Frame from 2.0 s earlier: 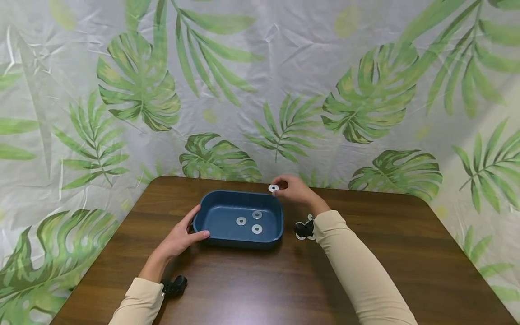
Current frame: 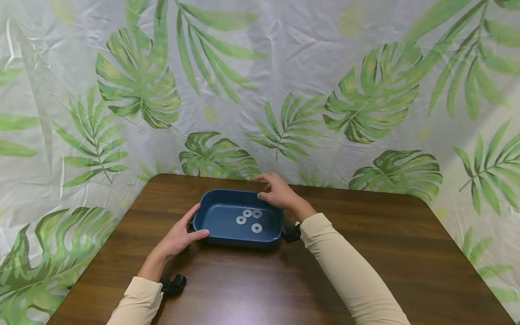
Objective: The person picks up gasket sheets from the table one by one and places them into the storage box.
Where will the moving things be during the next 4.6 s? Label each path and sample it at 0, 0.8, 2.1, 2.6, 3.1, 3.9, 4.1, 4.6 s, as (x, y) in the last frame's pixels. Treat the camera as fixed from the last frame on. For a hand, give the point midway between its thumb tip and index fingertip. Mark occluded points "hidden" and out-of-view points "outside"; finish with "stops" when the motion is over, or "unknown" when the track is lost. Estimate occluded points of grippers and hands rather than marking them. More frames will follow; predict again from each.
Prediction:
silver ring gasket: hidden hidden (312, 216) (312, 216) (312, 214) (313, 214) (315, 214) (309, 203)
right hand: (260, 187) (306, 207) (315, 216) (315, 216) (315, 215) (315, 215) (317, 214) (311, 205)

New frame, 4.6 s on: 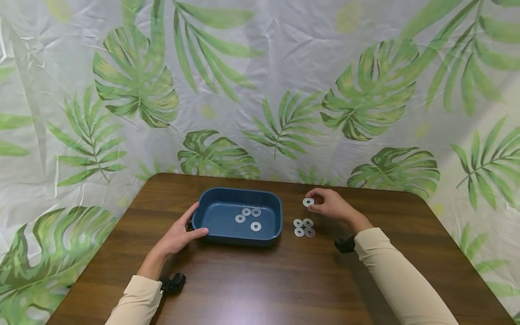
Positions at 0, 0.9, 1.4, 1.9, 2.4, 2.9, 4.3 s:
silver ring gasket: (308, 201) (270, 198) (252, 207) (246, 211) (247, 211) (246, 230) (246, 230)
right hand: (310, 203) (272, 199) (254, 207) (249, 211) (249, 212) (254, 204) (305, 210)

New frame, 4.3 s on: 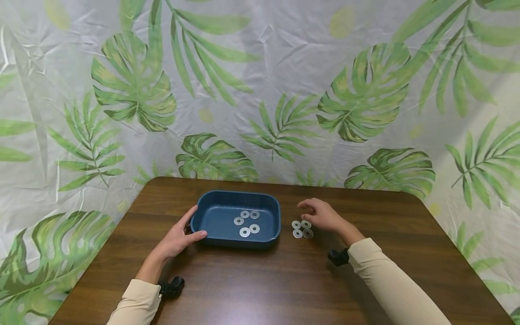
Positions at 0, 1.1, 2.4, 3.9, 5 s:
silver ring gasket: (306, 224) (306, 223) (306, 222) (305, 208) (290, 204)
right hand: (303, 211) (309, 221) (309, 222) (307, 209) (292, 205)

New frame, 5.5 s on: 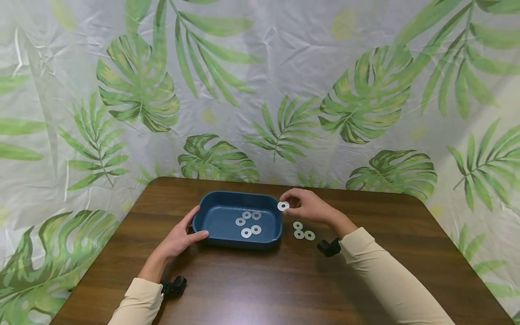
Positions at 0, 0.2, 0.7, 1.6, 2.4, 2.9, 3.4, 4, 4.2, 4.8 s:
silver ring gasket: (283, 206) (278, 207) (270, 209) (268, 221) stops
right hand: (285, 207) (280, 207) (272, 209) (274, 206) (303, 215) (312, 230) stops

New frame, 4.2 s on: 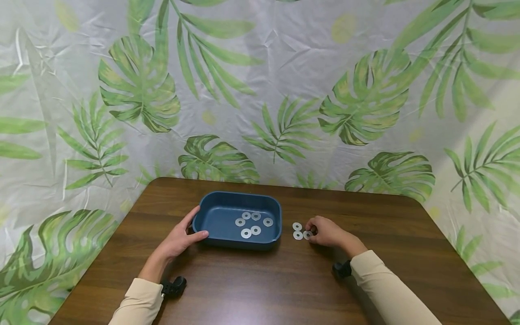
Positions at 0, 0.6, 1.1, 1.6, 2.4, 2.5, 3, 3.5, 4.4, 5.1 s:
silver ring gasket: (308, 235) (308, 233) (308, 234) (308, 234) (311, 217) (309, 213) (295, 198) (278, 192) (241, 202) (235, 210)
right hand: (311, 235) (310, 233) (310, 234) (310, 234) (312, 218) (311, 214) (296, 199) (279, 193) (243, 204) (237, 211)

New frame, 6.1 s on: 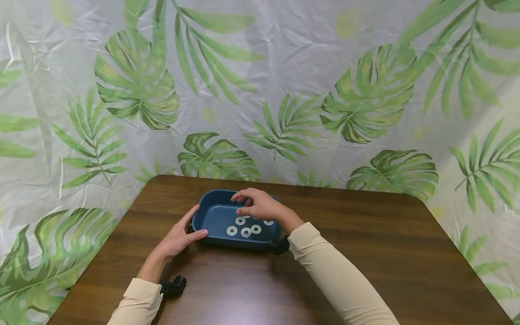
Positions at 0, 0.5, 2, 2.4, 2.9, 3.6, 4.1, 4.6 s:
right hand: (239, 205) (268, 208) (300, 224) stops

